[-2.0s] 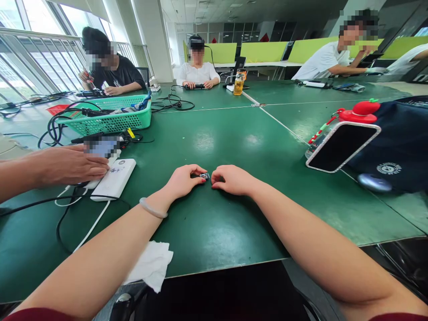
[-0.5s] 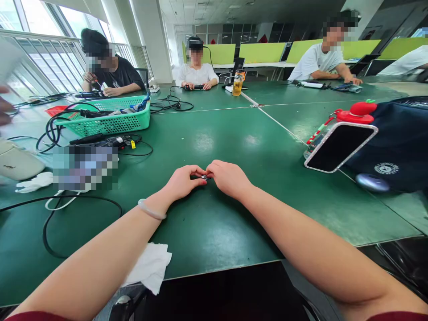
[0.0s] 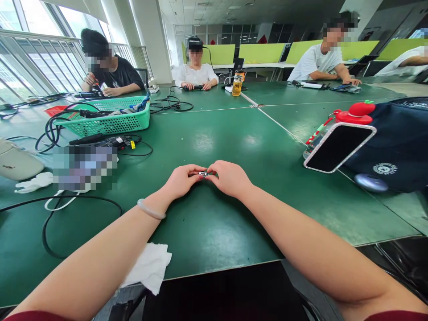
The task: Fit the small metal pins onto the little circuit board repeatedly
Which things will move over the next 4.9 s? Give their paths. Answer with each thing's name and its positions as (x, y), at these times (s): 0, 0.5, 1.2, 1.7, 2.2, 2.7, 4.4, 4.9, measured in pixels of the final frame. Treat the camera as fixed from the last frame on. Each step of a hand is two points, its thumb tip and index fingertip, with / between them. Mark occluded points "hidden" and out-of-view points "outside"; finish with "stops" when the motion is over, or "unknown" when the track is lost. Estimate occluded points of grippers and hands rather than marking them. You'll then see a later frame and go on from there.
small blue circuit board: (203, 174) (196, 172) hidden hidden hidden (202, 171) (210, 182) (210, 182)
left hand: (204, 177)/(207, 171) (194, 172)/(198, 167) (162, 164)/(162, 164) (201, 167)/(206, 163) (203, 171)/(207, 173) (204, 173)/(204, 169) (201, 186)/(204, 180) unknown
right hand: (206, 176)/(209, 175) (201, 176)/(208, 175) (214, 168)/(216, 173) (212, 179)/(212, 176) (213, 185)/(211, 182) (211, 178)/(211, 180) (173, 305)/(159, 278) (173, 302)/(162, 275)

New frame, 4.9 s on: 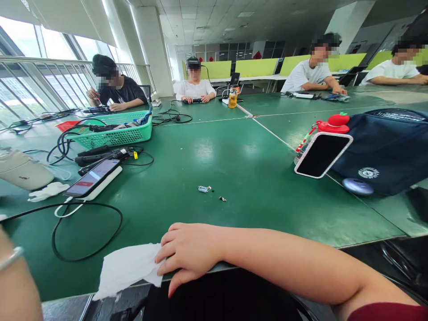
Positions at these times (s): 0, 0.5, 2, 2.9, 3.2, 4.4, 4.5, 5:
small blue circuit board: (203, 189) (203, 189) (203, 189) (204, 189) (203, 187) (199, 180) stops
small metal pin with black end: (223, 199) (223, 199) (223, 199) (216, 195) stops
right hand: (169, 300)/(160, 276) (170, 296)/(162, 272) (171, 288)/(162, 271) (218, 200)/(217, 199) (215, 194)/(213, 197) (203, 183)/(201, 183) stops

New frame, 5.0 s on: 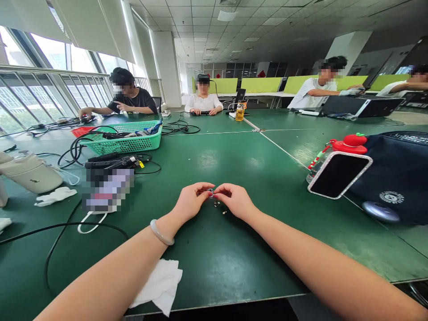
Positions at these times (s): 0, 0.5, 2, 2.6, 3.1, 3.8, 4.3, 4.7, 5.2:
small blue circuit board: (211, 191) (210, 194) (213, 191) (214, 195) (200, 190) (205, 192) (210, 196) stops
left hand: (211, 193)/(215, 188) (212, 198)/(219, 189) (212, 196)/(216, 179) (216, 201)/(217, 179) (204, 193)/(209, 193) (205, 193)/(210, 189) unknown
right hand: (214, 195)/(214, 196) (215, 195)/(215, 196) (215, 192)/(216, 194) (215, 195)/(217, 198) (223, 199)/(220, 201) (223, 212)/(226, 214) (222, 206)/(224, 209) (224, 191)/(220, 195) (217, 195)/(215, 199)

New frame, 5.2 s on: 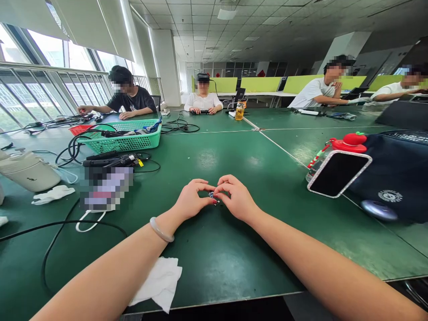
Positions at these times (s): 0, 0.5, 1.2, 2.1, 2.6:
left hand: (215, 201)/(217, 191) (216, 202)/(219, 192) (208, 196)/(210, 188) stops
right hand: (217, 194)/(215, 197) (215, 196)/(213, 198) (217, 207)/(215, 206) (221, 205)/(222, 207) (220, 199)/(223, 202)

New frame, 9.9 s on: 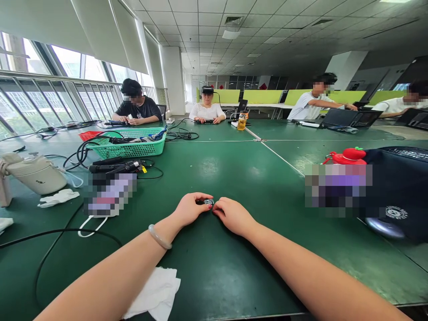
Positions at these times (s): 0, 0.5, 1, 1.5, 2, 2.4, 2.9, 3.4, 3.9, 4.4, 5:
left hand: (211, 207)/(213, 199) (210, 209)/(213, 200) (211, 210)/(215, 202) (216, 213)/(217, 205) (216, 213)/(217, 205) (216, 214)/(217, 205) (216, 216)/(217, 205) (212, 203)/(213, 198) (214, 208)/(214, 199) (215, 212)/(216, 201) (216, 207)/(216, 198)
right hand: (215, 211)/(214, 215) (219, 208)/(217, 214) (221, 207)/(219, 212) (217, 204)/(215, 209) (217, 205)/(215, 208) (216, 207)/(218, 208) (215, 209)/(218, 209) (219, 215)/(218, 215) (218, 207)/(219, 208) (217, 206)/(221, 204) (221, 201)/(217, 203)

